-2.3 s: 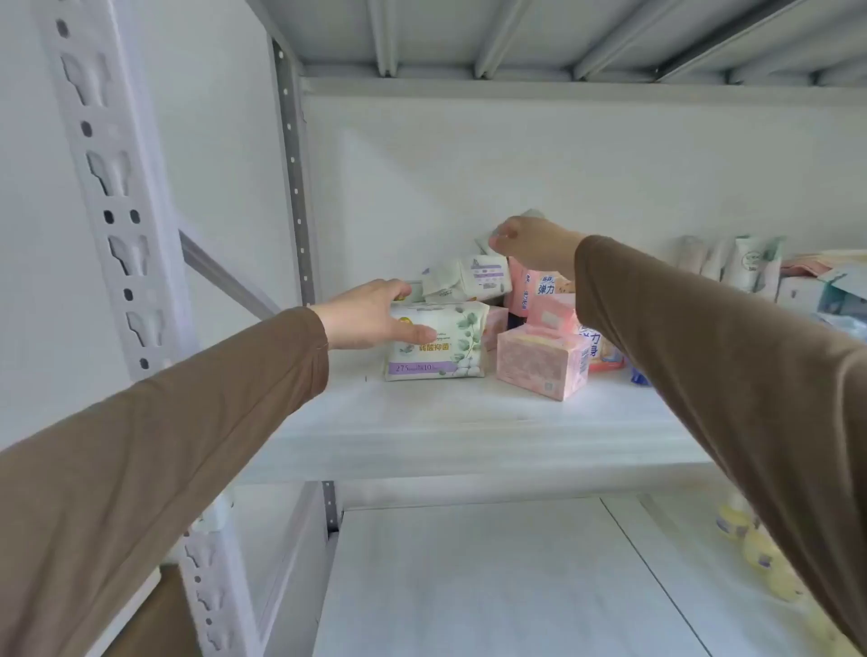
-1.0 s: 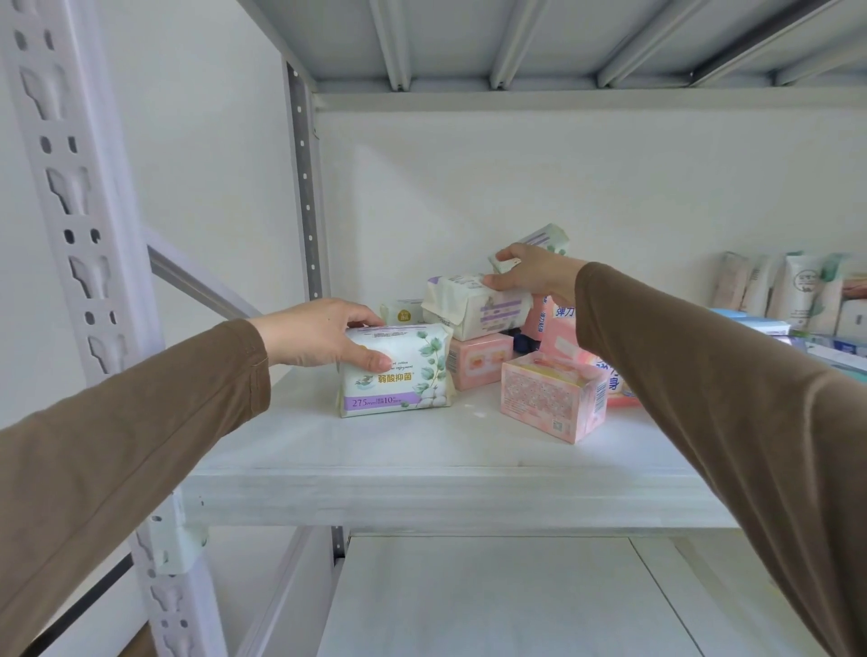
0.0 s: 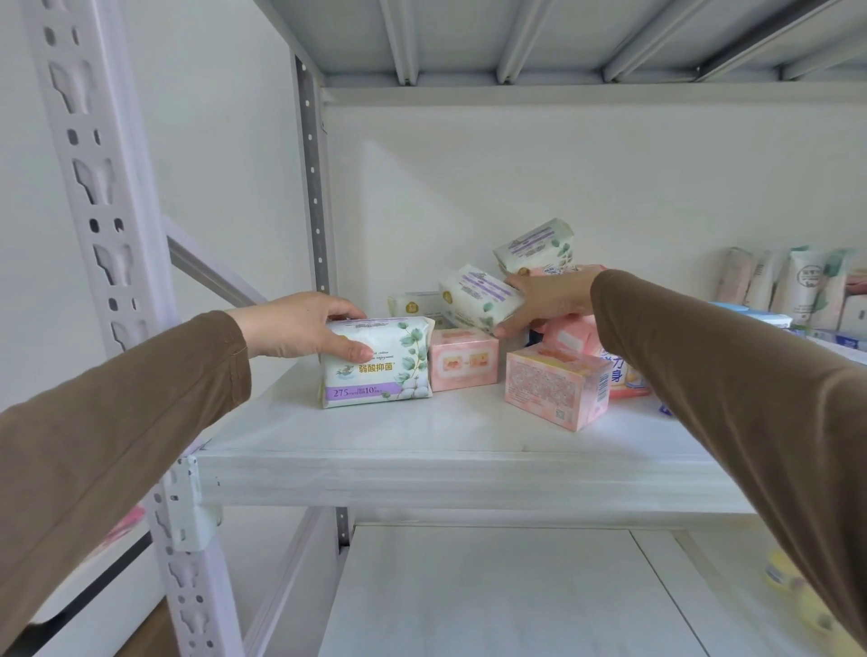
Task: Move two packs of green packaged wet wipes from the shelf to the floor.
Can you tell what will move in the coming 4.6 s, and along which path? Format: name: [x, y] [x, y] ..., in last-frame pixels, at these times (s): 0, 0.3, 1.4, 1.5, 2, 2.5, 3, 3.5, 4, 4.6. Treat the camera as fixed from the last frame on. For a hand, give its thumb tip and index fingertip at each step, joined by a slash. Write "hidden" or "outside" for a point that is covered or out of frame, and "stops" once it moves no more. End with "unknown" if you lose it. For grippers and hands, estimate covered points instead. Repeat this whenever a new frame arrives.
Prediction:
green and white wet wipes pack: [378, 362] [377, 362] [367, 345] [363, 340] [328, 402] outside outside outside outside outside
green and white wet wipes pack: [482, 299] [488, 321] [499, 275] [504, 274] [521, 309] [592, 592] outside outside outside outside
left hand: [378, 357]/[371, 329] [378, 359]/[371, 328] [363, 349]/[353, 309] [361, 345]/[347, 302] [318, 410]/[317, 333] outside/[270, 565] unknown
right hand: [495, 342]/[497, 300] [516, 326]/[498, 302] [508, 273]/[519, 254] [515, 272]/[523, 253] [543, 307]/[545, 268] [646, 592]/[606, 457] outside outside outside outside

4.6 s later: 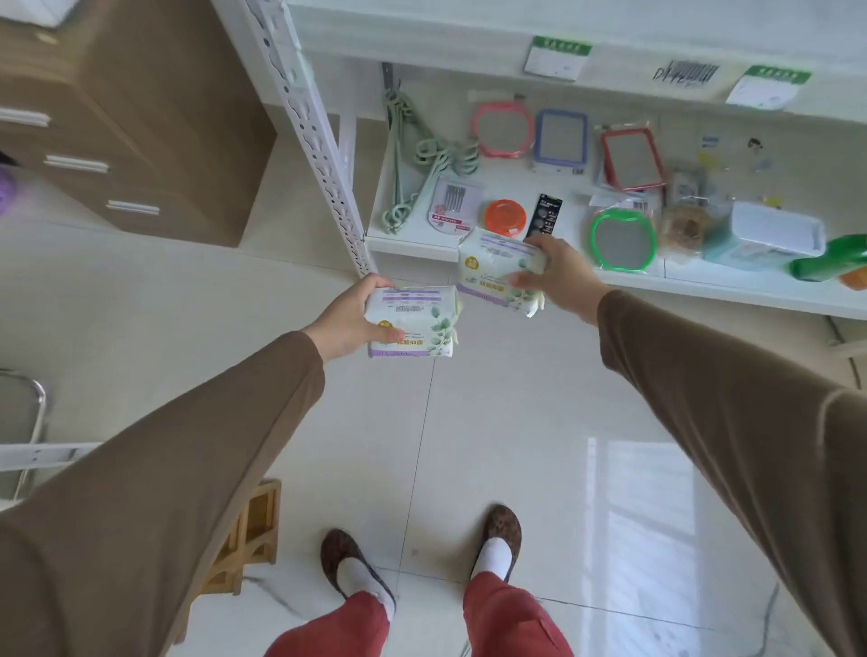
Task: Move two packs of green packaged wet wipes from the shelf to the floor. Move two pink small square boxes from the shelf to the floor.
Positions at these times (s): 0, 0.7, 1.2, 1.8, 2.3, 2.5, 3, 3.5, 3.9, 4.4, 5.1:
green and white wet wipes pack: [412, 321] [416, 362] [410, 351] [411, 336] [412, 330] stops
green and white wet wipes pack: [501, 272] [440, 318] [417, 317] [413, 305] stops
left hand: [406, 342]/[396, 296] [412, 375]/[405, 344] [404, 362]/[398, 339] [403, 346]/[401, 324] [402, 338]/[396, 318] [404, 338]/[397, 316] [404, 338]/[397, 315] [402, 341]/[390, 307] [395, 340]/[378, 300] [370, 296]/[357, 228] unknown
right hand: [508, 283]/[523, 248] [448, 326]/[456, 300] [423, 323]/[431, 301] [420, 310]/[425, 290] [422, 308]/[423, 288] [425, 307]/[424, 287] [433, 304]/[425, 287] [433, 303]/[431, 284] [429, 311]/[433, 291] [449, 272]/[450, 227] unknown

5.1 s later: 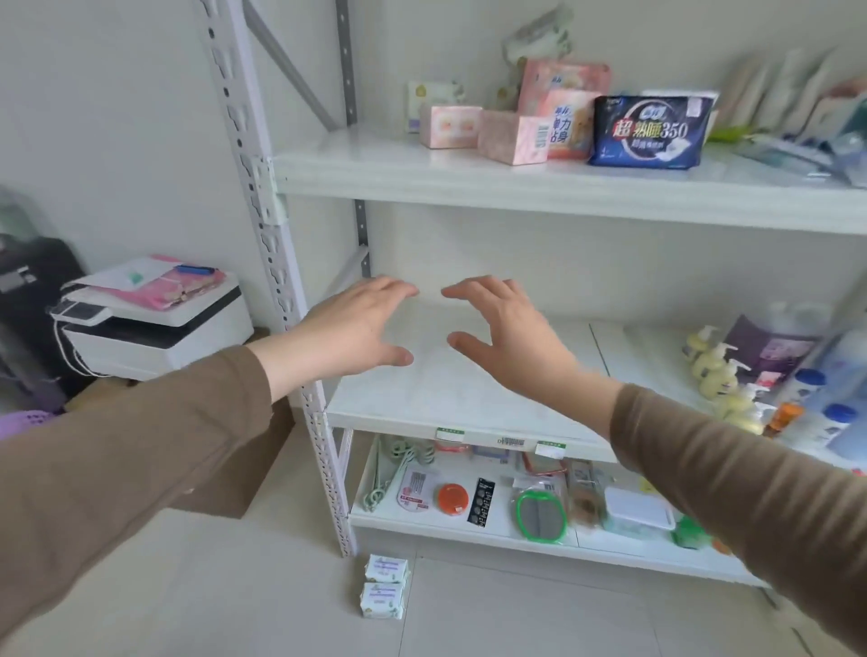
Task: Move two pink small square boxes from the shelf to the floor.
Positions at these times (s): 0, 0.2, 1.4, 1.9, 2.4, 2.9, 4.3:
green and white wet wipes pack: [433, 99] [433, 99] [433, 99] [433, 99] [438, 99] [439, 96] [361, 122]
green and white wet wipes pack: [538, 37] [538, 37] [538, 37] [537, 38] [534, 42] [531, 23] [513, 66]
left hand: [416, 356]/[419, 284] [437, 268]/[438, 194] [462, 63]/[450, 33] [451, 82]/[441, 46] [440, 104]/[427, 71] [438, 100]/[423, 88] [359, 126]/[342, 102]
right hand: [452, 333]/[447, 291] [472, 240]/[473, 196] [532, 4]/outside [549, 49]/outside [553, 60]/[544, 14] [542, 31]/[542, 0] [531, 78]/[537, 32]

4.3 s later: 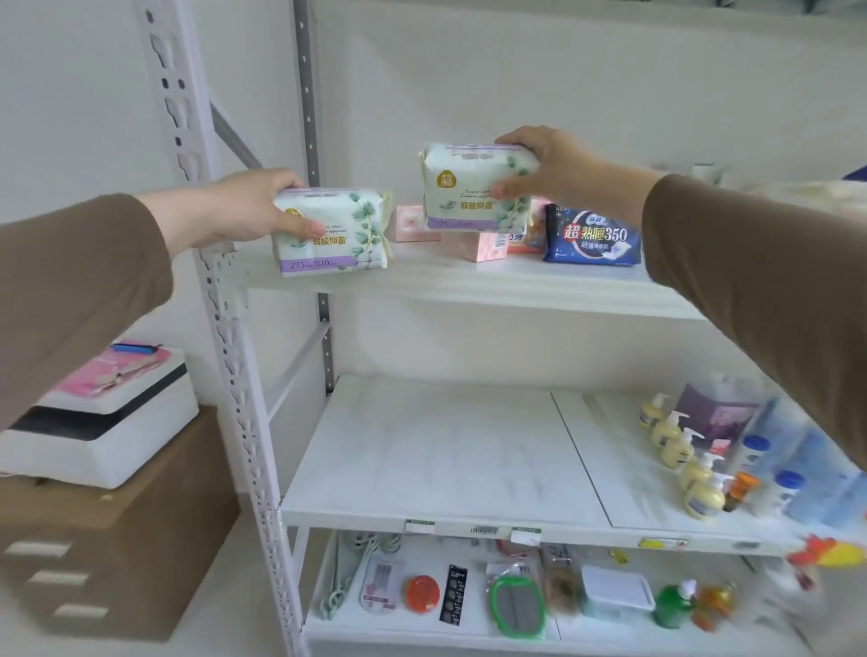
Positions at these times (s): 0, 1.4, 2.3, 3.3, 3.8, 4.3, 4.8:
green and white wet wipes pack: [331, 232] outside outside outside stops
green and white wet wipes pack: [477, 187] outside outside outside stops
left hand: [328, 233]/[311, 209] outside outside outside outside outside outside
right hand: [493, 196]/[495, 156] outside outside outside outside outside outside

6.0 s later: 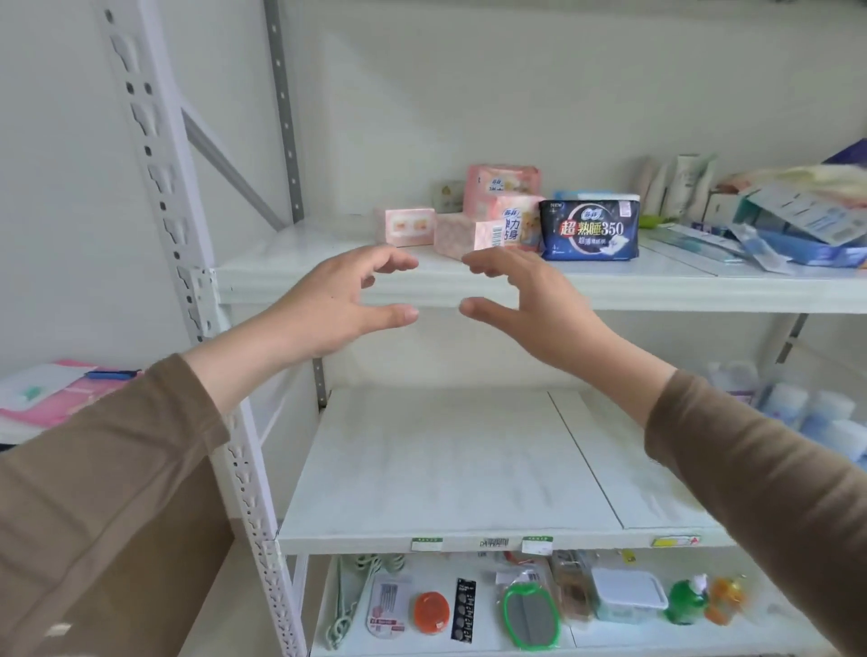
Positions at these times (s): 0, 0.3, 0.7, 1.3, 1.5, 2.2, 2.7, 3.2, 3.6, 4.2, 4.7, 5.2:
small pink square box: [408, 226] [408, 226] [408, 226] [388, 222] [380, 222] [378, 238] [370, 243] [398, 370] [406, 565] outside outside outside
small pink square box: [467, 236] [467, 236] [467, 236] [457, 232] [455, 229] [448, 240] [446, 241] [497, 373] [496, 560] outside outside outside
left hand: [417, 312]/[418, 267] [409, 248]/[402, 214] [406, 221]/[392, 186] [373, 240]/[379, 193] [364, 246]/[368, 187] [363, 251]/[367, 214] [360, 256]/[356, 222] [385, 390]/[374, 346] [393, 590]/[378, 522] outside outside outside
right hand: [463, 302]/[466, 262] [470, 237]/[483, 203] [462, 232]/[473, 206] [471, 245]/[463, 216] [471, 251]/[459, 215] [457, 248]/[458, 212] [455, 249]/[460, 221] [503, 383]/[508, 348] [503, 569]/[504, 529] outside outside outside

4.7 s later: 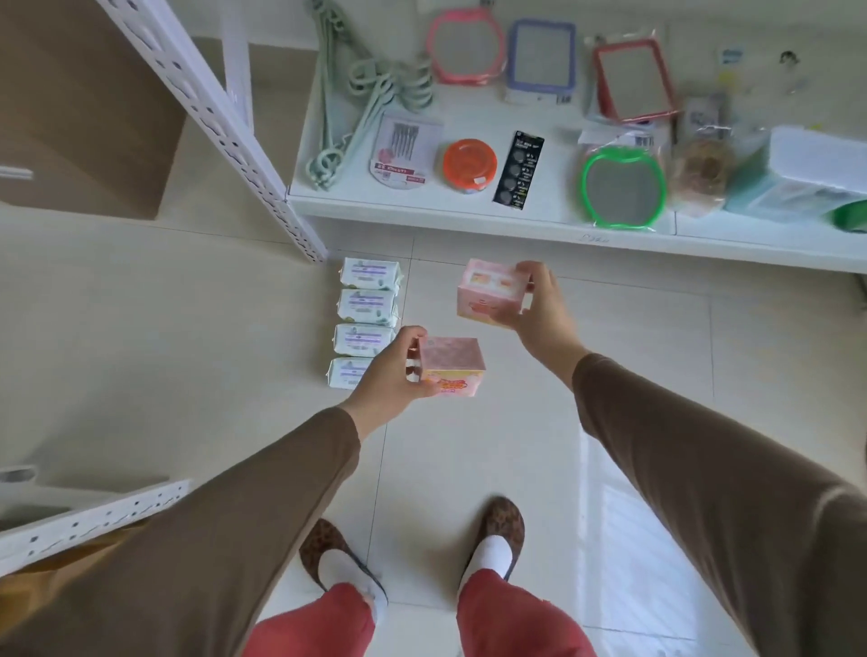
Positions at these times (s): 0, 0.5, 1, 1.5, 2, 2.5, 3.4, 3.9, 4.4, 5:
small pink square box: [451, 366] [443, 345] [439, 317] [439, 308] [441, 303] stops
small pink square box: [492, 293] [460, 292] [441, 278] stops
left hand: [440, 387]/[431, 342] [434, 359]/[429, 333] [430, 331]/[426, 310] [426, 317]/[422, 300] [429, 308]/[424, 294] [446, 312]/[427, 293] [450, 304]/[426, 297] [446, 304]/[425, 288] [419, 301]/[410, 267] unknown
right hand: [496, 314]/[516, 274] [465, 304]/[477, 276] [447, 289]/[453, 265] [450, 286]/[453, 261] [456, 275]/[453, 260] [460, 275]/[455, 261] [458, 274]/[454, 258] [462, 274]/[464, 255] [476, 293]/[483, 266] unknown

